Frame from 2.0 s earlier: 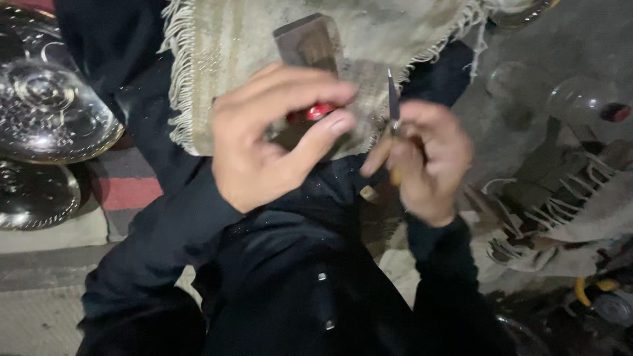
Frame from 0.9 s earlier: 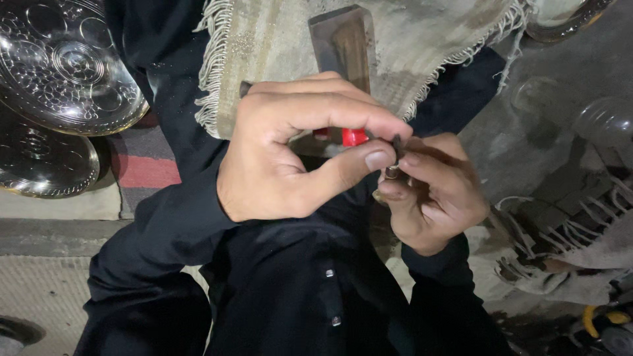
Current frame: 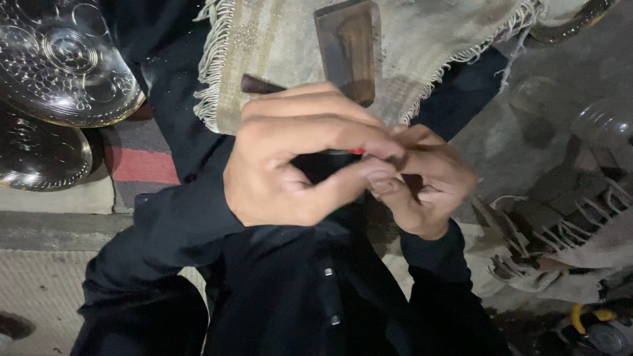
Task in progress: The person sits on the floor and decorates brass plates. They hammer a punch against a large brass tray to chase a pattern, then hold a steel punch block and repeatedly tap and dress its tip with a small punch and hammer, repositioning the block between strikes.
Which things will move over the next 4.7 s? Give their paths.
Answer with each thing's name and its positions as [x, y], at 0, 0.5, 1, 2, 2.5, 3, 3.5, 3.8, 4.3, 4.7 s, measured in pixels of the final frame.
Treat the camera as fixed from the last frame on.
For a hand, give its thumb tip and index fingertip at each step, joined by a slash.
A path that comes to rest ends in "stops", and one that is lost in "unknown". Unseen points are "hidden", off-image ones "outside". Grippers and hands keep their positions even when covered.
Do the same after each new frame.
small steel chisel with yellow handle: [386, 172] [367, 156] [384, 120] [386, 122] [392, 122] [399, 107] [401, 96] [396, 121] [398, 114] [394, 123]
small bottle with red cap: [344, 154] [320, 144] hidden hidden hidden hidden hidden hidden hidden hidden
left hand: [378, 167]/[384, 148] [343, 145]/[348, 125] [300, 79]/outside [315, 70]/outside [318, 71]/outside [318, 67]/outside [318, 65]/outside [324, 65]/outside [321, 68]/outside [324, 66]/outside
right hand: [375, 179]/[384, 159] [373, 160]/[378, 152] [382, 127]/[385, 118] [385, 118]/[387, 106] [385, 113]/[387, 100] [391, 104]/[395, 93] [394, 99]/[399, 92] [390, 117]/[391, 104] [390, 104]/[392, 97] [388, 111]/[390, 100]

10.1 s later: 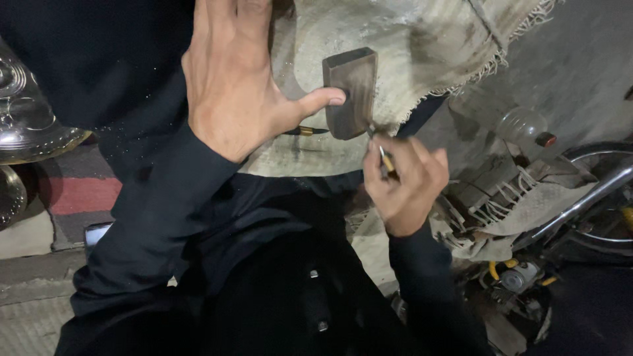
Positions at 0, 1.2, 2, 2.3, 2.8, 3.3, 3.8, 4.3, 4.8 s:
small steel chisel with yellow handle: [382, 150] [386, 118] [388, 147] [388, 142] [386, 151] [386, 152] [385, 151] [402, 156] [467, 88]
left hand: [317, 98]/outside [316, 100]/outside [317, 101]/outside [317, 101]/outside [318, 101]/outside [314, 103]/outside [312, 99]/outside [305, 93]/outside [289, 78]/outside
right hand: [372, 140]/[377, 136] [377, 121]/[384, 116] [380, 135]/[384, 131] [380, 135]/[384, 129] [379, 138]/[382, 136] [376, 144]/[381, 141] [377, 146]/[382, 143] [396, 133]/[399, 138] [461, 76]/[472, 76]

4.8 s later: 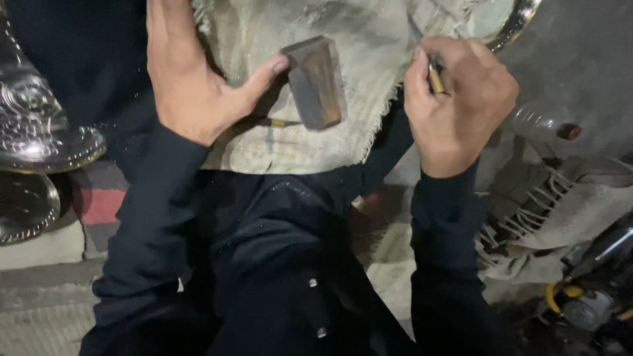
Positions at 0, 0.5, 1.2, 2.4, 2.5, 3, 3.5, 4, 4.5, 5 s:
small steel chisel with yellow handle: [429, 63] [392, 152] [386, 165] [386, 165] [383, 164] [371, 155] [355, 144] stops
small bottle with red cap: hidden [326, 136] [330, 155] [325, 156] [323, 155] [279, 114] [224, 70] [173, 30] [179, 23] [179, 22]
left hand: [260, 74]/outside [360, 145]/[367, 119] [376, 171]/[382, 141] [371, 166]/[374, 144] [369, 162]/[373, 140] [335, 107]/[333, 98] [298, 109]/[283, 56] [297, 112]/[285, 63] [296, 113]/[280, 60] [296, 114]/[282, 59]
right hand: [423, 54]/[429, 49] [377, 156]/[402, 142] [377, 183]/[383, 161] [374, 174]/[383, 163] [377, 174]/[382, 164] [371, 159]/[376, 150] [352, 152]/[356, 140] [349, 133]/[353, 124] stops

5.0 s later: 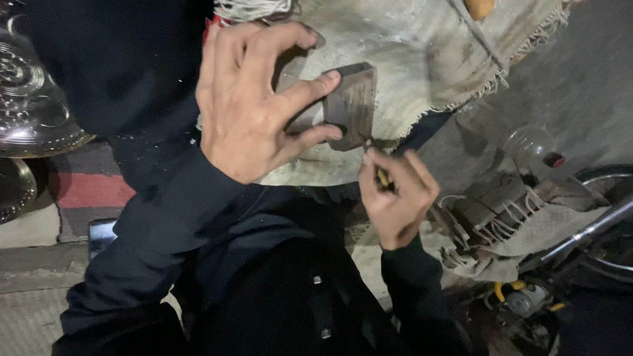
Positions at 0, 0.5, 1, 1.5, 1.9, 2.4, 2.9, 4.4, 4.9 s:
small steel chisel with yellow handle: [376, 166] [383, 165] [389, 148] [389, 141] [388, 157] [384, 149] [383, 138] [386, 142] [386, 151]
right hand: [368, 151]/[375, 144] [373, 147]/[378, 141] [380, 143]/[386, 135] [382, 138]/[388, 130] [377, 139]/[383, 137] [373, 134]/[381, 131] [369, 130]/[377, 128] [373, 133]/[381, 129] [374, 137]/[379, 133]

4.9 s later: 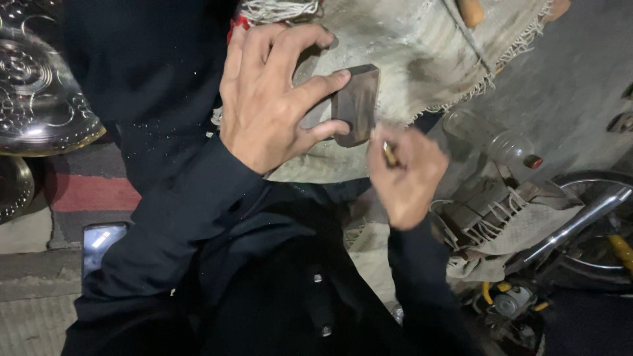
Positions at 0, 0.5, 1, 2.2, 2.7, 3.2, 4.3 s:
small steel chisel with yellow handle: [386, 148] [383, 156] [382, 162] [385, 132] [386, 130] [386, 128] [378, 157]
small bottle with red cap: [237, 27] [238, 27] [238, 28] [237, 27] [238, 28] [238, 27] [248, 81]
left hand: [332, 130]/[337, 77] [337, 131]/[340, 78] [334, 131]/[339, 78] [333, 130]/[336, 80] [338, 132]/[337, 78] [337, 130]/[338, 78] [323, 138]/[303, 132]
right hand: [375, 136]/[379, 132] [372, 145]/[377, 141] [371, 149]/[377, 147] [374, 125]/[382, 124] [377, 123]/[383, 119] [377, 123]/[384, 118] [371, 154]/[376, 151]

